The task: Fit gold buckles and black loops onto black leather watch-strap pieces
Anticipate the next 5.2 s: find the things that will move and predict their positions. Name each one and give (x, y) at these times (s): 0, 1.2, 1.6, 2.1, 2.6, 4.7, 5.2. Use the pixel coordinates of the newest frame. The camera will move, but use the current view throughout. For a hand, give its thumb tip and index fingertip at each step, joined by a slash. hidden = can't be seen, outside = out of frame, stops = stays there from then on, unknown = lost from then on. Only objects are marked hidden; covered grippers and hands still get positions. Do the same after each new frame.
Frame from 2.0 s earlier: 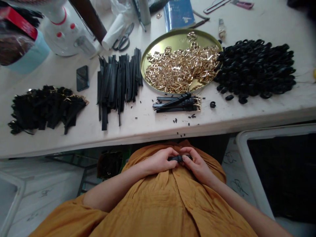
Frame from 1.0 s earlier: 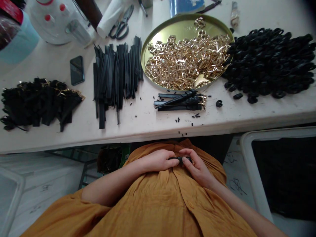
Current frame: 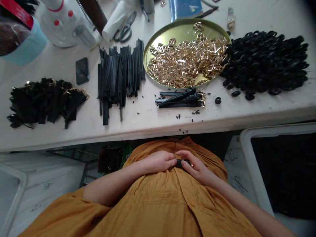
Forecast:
bunch of black straps with gold buckles: (181, 99) (181, 99) (181, 99) (181, 99) (181, 99) (186, 99) (30, 89)
left hand: (177, 161)/(173, 168) (179, 160)/(175, 164) (179, 161)/(176, 165) (178, 159)/(173, 165) (180, 162)/(176, 164) (181, 98)/(179, 102) (30, 92)/(30, 89)
right hand: (182, 161)/(176, 155) (185, 159)/(181, 153) (182, 161)/(177, 155) (183, 159)/(177, 152) (185, 155)/(180, 147) unknown

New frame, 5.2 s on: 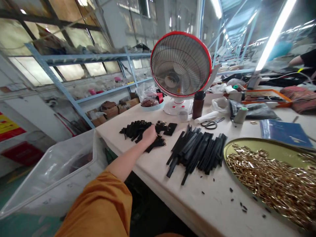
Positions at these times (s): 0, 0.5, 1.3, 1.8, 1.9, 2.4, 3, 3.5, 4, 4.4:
black leather strap piece: hidden hidden hidden (216, 141) (233, 154) outside outside outside outside outside

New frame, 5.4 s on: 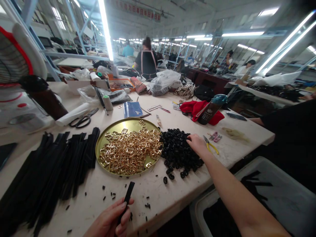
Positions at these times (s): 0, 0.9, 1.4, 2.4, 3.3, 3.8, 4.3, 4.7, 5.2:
black leather strap piece: (123, 209) (145, 208) (143, 204) (141, 224) (130, 226) outside outside outside (113, 226)
small black loop: (188, 137) (154, 177) (154, 185) (151, 208) (135, 217) hidden hidden hidden hidden
gold buckle: hidden hidden hidden hidden hidden hidden (148, 165) (146, 165) (130, 214)
left hand: (128, 203)/(133, 203) (153, 183)/(154, 179) (153, 185)/(151, 181) (146, 220)/(151, 227) (135, 220)/(137, 204) (120, 212)/(120, 222) (120, 223)/(120, 236) (117, 226)/(119, 233) (128, 211)/(129, 210)
right hand: (188, 141)/(187, 139) (156, 180)/(156, 172) (160, 181)/(158, 173) (155, 209)/(151, 197) (136, 218)/(137, 217) (149, 167)/(153, 166) (148, 167)/(152, 168) (147, 167)/(149, 169) (126, 225)/(130, 221)

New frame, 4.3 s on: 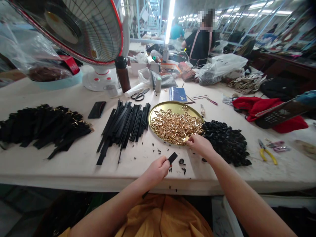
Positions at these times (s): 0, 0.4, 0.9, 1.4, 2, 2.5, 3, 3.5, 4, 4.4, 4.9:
black leather strap piece: (160, 174) (158, 176) (165, 161) (167, 165) (164, 191) (172, 176) (174, 178) (173, 178) (171, 178) (172, 176) (174, 175)
gold buckle: (187, 140) (186, 139) (178, 160) (178, 164) (181, 171) (183, 171) (182, 170) (177, 175) stops
left hand: (169, 162)/(168, 168) (168, 162)/(168, 167) (177, 157)/(175, 159) (178, 161)/(175, 163) (180, 170)/(180, 175) (177, 175)/(178, 182) (175, 180)/(179, 182) (178, 177)/(174, 183) (178, 179)/(175, 183) (177, 177)/(174, 182) (181, 177)/(183, 174)
right hand: (187, 141)/(189, 144) (187, 141)/(189, 143) (175, 163)/(176, 164) (177, 164)/(178, 166) (182, 170)/(181, 168) (182, 167)/(176, 163) (181, 170)/(177, 165) (185, 172)/(183, 180) (180, 174)/(181, 178) (179, 174)/(180, 177) (200, 167)/(196, 167)

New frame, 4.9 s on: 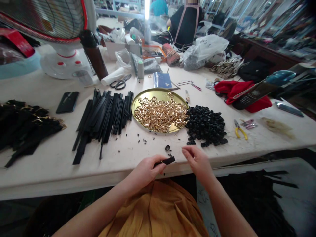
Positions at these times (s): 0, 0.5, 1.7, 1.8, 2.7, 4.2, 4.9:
black leather strap piece: (158, 164) (157, 166) (160, 165) (159, 168) (155, 170) (156, 165) (138, 148)
gold buckle: (162, 162) (160, 163) (162, 163) (163, 165) (171, 162) (168, 161) (156, 143)
small black loop: hidden (185, 151) (169, 161) (169, 161) (167, 165) (162, 164) (152, 144)
left hand: (164, 164)/(167, 161) (165, 166)/(164, 170) (166, 166)/(168, 169) (165, 170)/(168, 164) (162, 173)/(162, 167) (159, 166)/(160, 159) (114, 124)/(113, 124)
right hand: (183, 152)/(180, 152) (185, 151)/(185, 151) (170, 161)/(169, 157) (169, 162)/(168, 161) (168, 162)/(167, 168) (164, 162)/(162, 160) (170, 148)/(170, 143)

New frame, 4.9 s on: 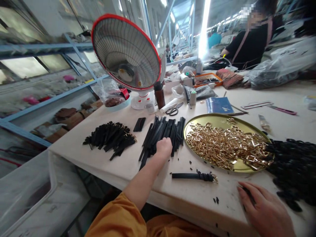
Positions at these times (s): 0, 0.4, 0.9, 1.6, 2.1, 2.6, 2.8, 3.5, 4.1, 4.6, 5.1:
black leather strap piece: hidden (173, 147) (205, 194) (211, 220) (215, 220) (214, 199) (214, 194) (214, 188) (215, 195) (213, 188) (213, 199)
small black loop: (239, 195) (239, 195) (239, 195) (250, 186) (236, 211) (227, 195) (224, 188) (223, 182) hidden hidden (222, 199)
gold buckle: hidden hidden hidden hidden hidden hidden hidden (250, 155) (236, 196) (240, 192) (241, 196)
left hand: (170, 144)/(169, 143) (174, 144)/(174, 146) (226, 209)/(221, 203) (228, 204)/(240, 207) (231, 218)/(237, 232) (230, 197)/(231, 204) (225, 189)/(225, 199) (224, 184)/(225, 193) (235, 193)/(228, 195) (225, 190)/(223, 196) (220, 201)/(220, 212)
right hand: (240, 191)/(239, 184) (244, 193)/(245, 184) (255, 211)/(260, 233) (248, 187)/(244, 184) (237, 207)/(235, 206) (243, 192)/(240, 196) (256, 162)/(257, 162) (252, 158)/(252, 161) (233, 199)/(238, 204) (243, 190)/(241, 193) (244, 195)/(243, 199)

